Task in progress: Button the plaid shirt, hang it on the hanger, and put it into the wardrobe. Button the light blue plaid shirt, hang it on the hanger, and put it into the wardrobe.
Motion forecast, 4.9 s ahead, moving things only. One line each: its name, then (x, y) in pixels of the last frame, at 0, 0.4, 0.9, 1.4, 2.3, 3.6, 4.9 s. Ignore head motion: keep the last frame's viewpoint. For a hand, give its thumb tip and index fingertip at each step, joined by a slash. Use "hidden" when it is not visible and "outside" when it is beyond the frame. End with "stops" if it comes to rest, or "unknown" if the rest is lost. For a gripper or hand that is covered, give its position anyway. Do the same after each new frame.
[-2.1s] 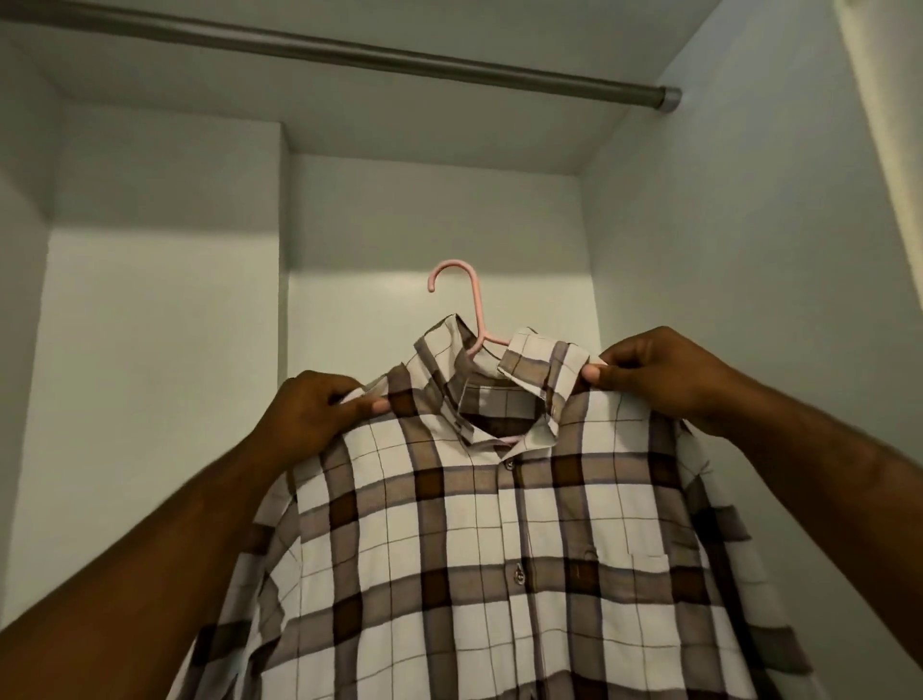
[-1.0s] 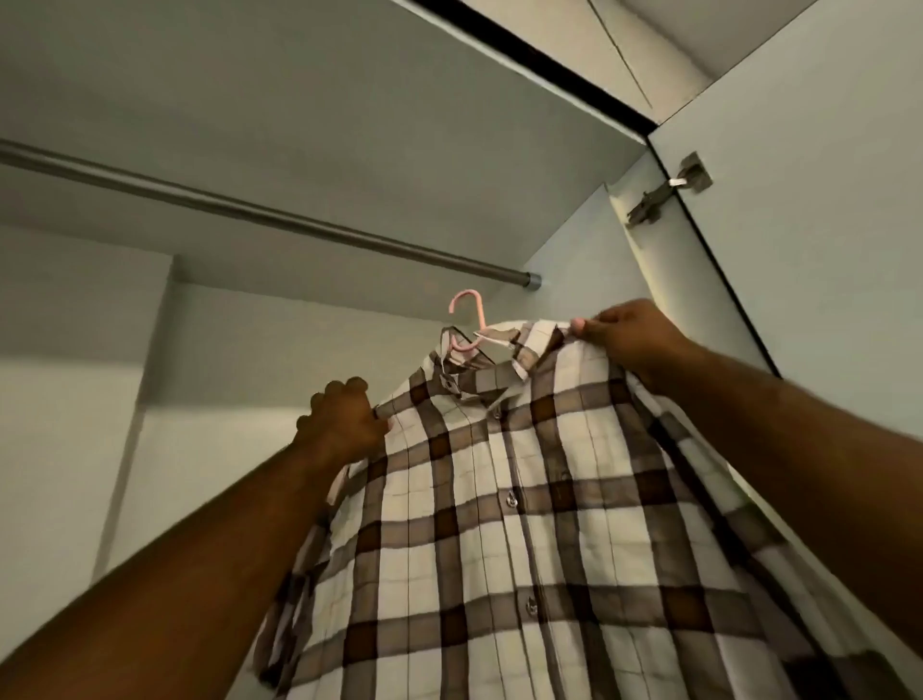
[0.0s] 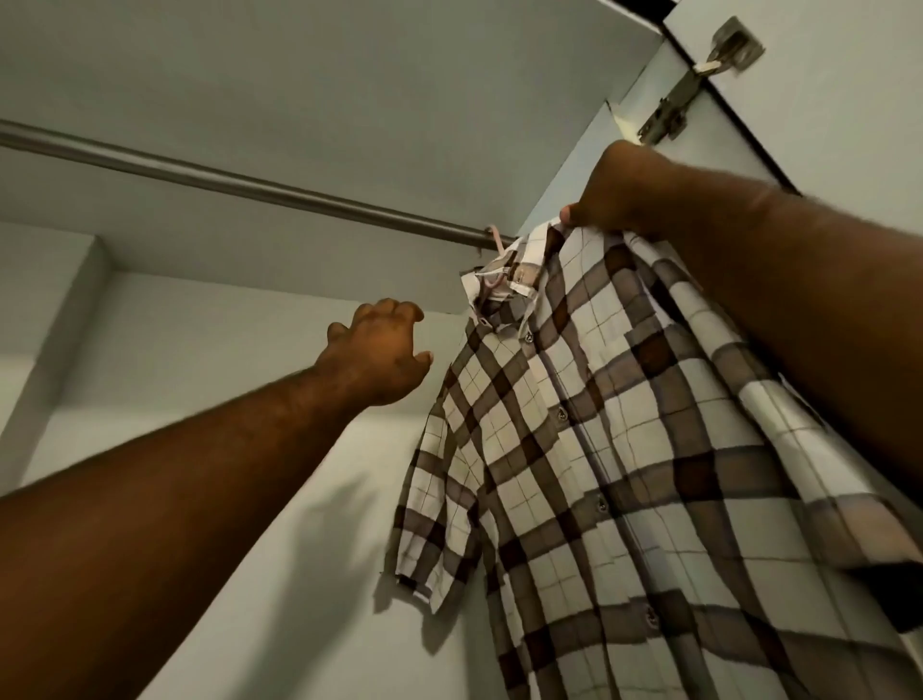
brown and white plaid shirt: (606, 483) (570, 582) (570, 582) (570, 582) hidden hidden hidden
left hand: (434, 351)/(418, 305) (417, 358)/(401, 307) (329, 454)/(333, 372) unknown
right hand: (558, 217)/(597, 195) (575, 184)/(594, 173) (576, 301)/(602, 225) unknown

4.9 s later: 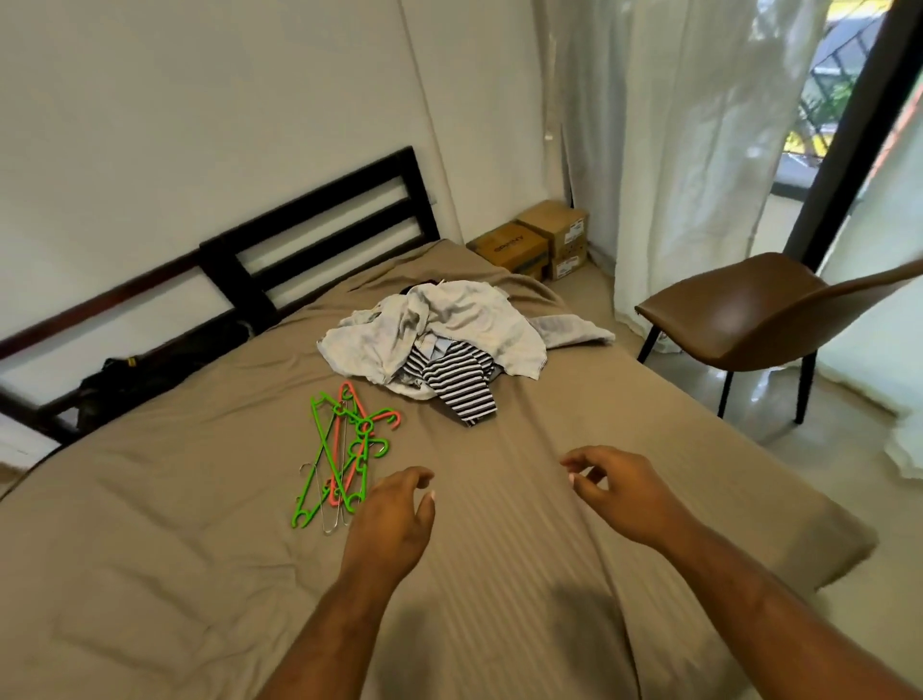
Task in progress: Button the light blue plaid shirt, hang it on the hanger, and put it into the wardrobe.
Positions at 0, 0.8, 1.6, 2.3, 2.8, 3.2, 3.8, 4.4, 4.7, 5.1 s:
light blue plaid shirt: (440, 320) (440, 320) (436, 315) (463, 395) (488, 472) (523, 487) (507, 503) (510, 517) (515, 519) (519, 517)
left hand: (430, 494)/(431, 475) (500, 421)/(504, 411) (416, 337)/(398, 319) unknown
right hand: (574, 475)/(562, 462) (604, 466)/(602, 448) (455, 466)/(448, 452) unknown

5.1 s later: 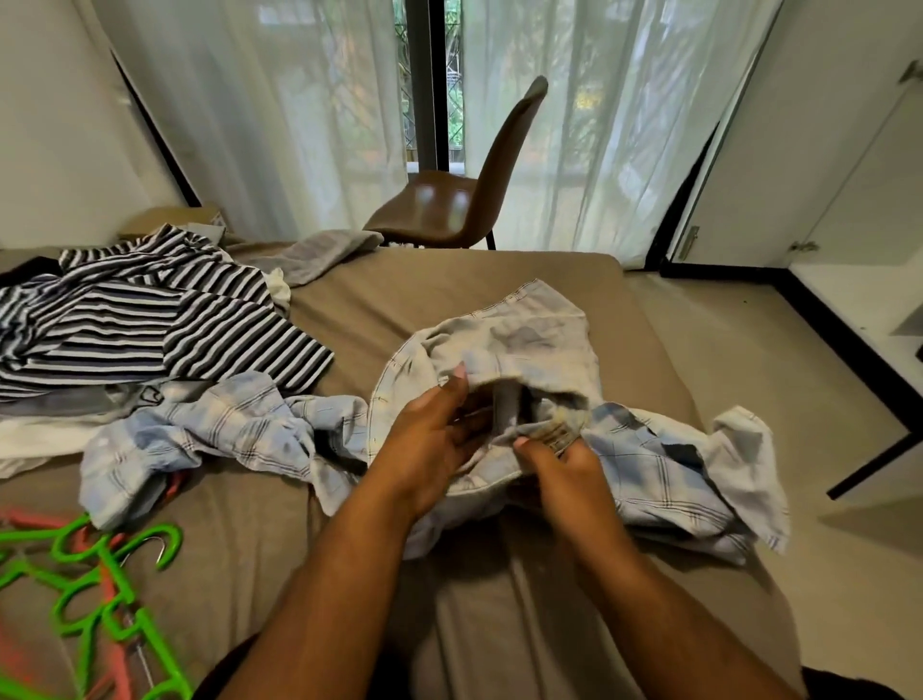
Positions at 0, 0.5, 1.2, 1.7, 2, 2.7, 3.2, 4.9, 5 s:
light blue plaid shirt: (469, 411) (469, 403) (440, 414) (449, 384) (469, 253) (317, 59) (331, 52) (465, 334) (476, 318)
left hand: (468, 371)/(495, 375) (476, 413)/(492, 393) (417, 387)/(432, 431) (406, 172)/(442, 170) outside unknown
right hand: (510, 437)/(512, 432) (547, 346)/(524, 364) (507, 386)/(511, 386) (460, 442)/(522, 370) (587, 284)/(608, 202) (659, 98)/(635, 103) outside (629, 65)/(616, 96) (609, 71)/(611, 58)

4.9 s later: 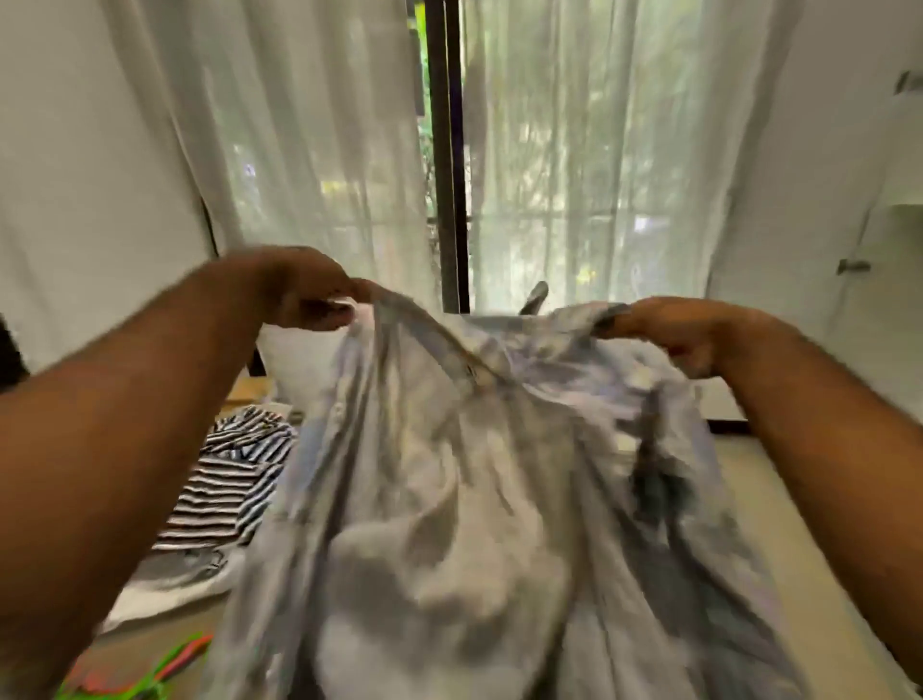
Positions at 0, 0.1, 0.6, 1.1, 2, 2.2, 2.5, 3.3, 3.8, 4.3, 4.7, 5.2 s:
light blue plaid shirt: (490, 512) (498, 495) (482, 586) (488, 590) (443, 591) (441, 597) (437, 599) (446, 581) (453, 591) (474, 583) (480, 603) (479, 616)
left hand: (360, 290)/(355, 294) (386, 301)/(378, 291) (519, 612)/(521, 594) outside (575, 631)/(589, 635) (583, 673)/(587, 670) (393, 556)/(396, 552) (356, 600)/(355, 607) (377, 607)/(386, 603) (263, 572)/(264, 586) outside/(404, 639) outside
right hand: (588, 330)/(585, 339) (578, 325)/(580, 312) (597, 616)/(622, 568) (699, 484)/(708, 456) (576, 632)/(551, 622) (605, 609)/(591, 615) (484, 550)/(491, 505) (551, 633)/(551, 634) (443, 685)/(475, 596) (436, 695)/(455, 613) outside/(542, 630) outside

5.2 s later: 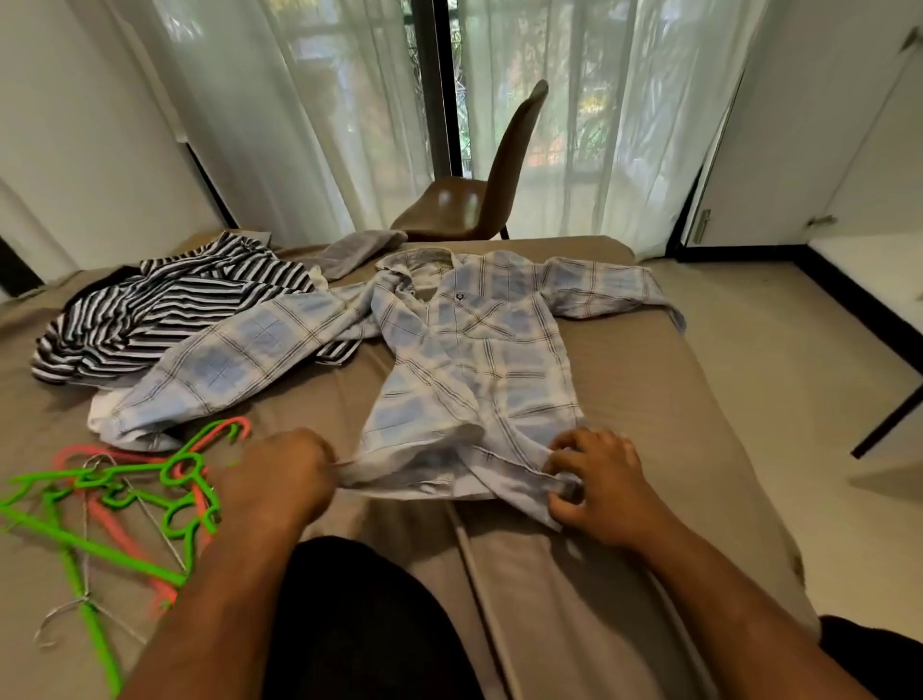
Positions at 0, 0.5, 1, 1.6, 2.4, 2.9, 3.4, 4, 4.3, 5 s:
light blue plaid shirt: (469, 375) (457, 389) (440, 379) (453, 386) (461, 394) stops
left hand: (316, 476)/(329, 470) (462, 461)/(456, 420) (349, 423)/(361, 410) (426, 414)/(428, 418) (458, 446)/(460, 442) (450, 466)/(436, 461) (454, 461)/(446, 463) (460, 455)/(457, 462) (457, 457)/(457, 462) (463, 436)/(463, 448)
right hand: (552, 500)/(540, 479) (469, 471)/(485, 461) (472, 437)/(491, 467) (596, 355)/(584, 365) (509, 466)/(499, 463) (492, 466)/(481, 468) (485, 457)/(483, 468) (471, 460)/(467, 454) (469, 459)/(466, 453) (468, 445)/(471, 446)

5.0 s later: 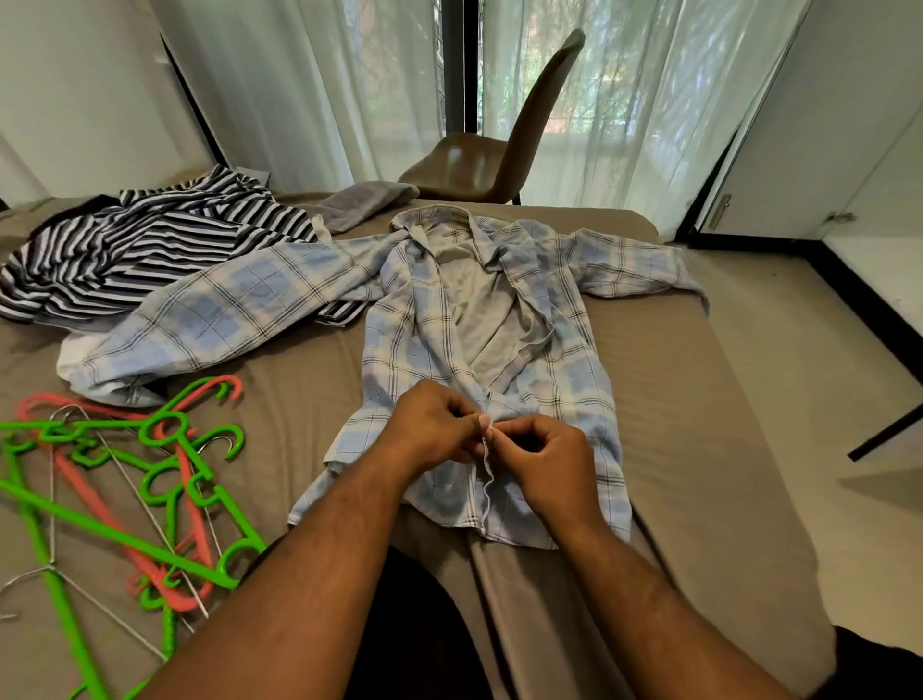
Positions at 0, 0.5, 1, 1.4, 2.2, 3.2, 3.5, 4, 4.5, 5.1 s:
left hand: (483, 417)/(483, 431) (475, 424)/(476, 454) (446, 391)/(433, 400) (450, 414)/(448, 401) (470, 394)/(468, 394) (480, 390)/(477, 393) (481, 393)/(475, 387) (487, 394)/(476, 372) (459, 471)/(460, 454) (446, 394)/(455, 385)
right hand: (489, 428)/(492, 429) (488, 443)/(476, 447) (462, 391)/(482, 412) (478, 414)/(481, 419) (483, 401)/(486, 395) (479, 406)/(480, 405) (482, 400)/(482, 400) (495, 397)/(491, 405) (473, 453)/(478, 467) (461, 415)/(476, 396)

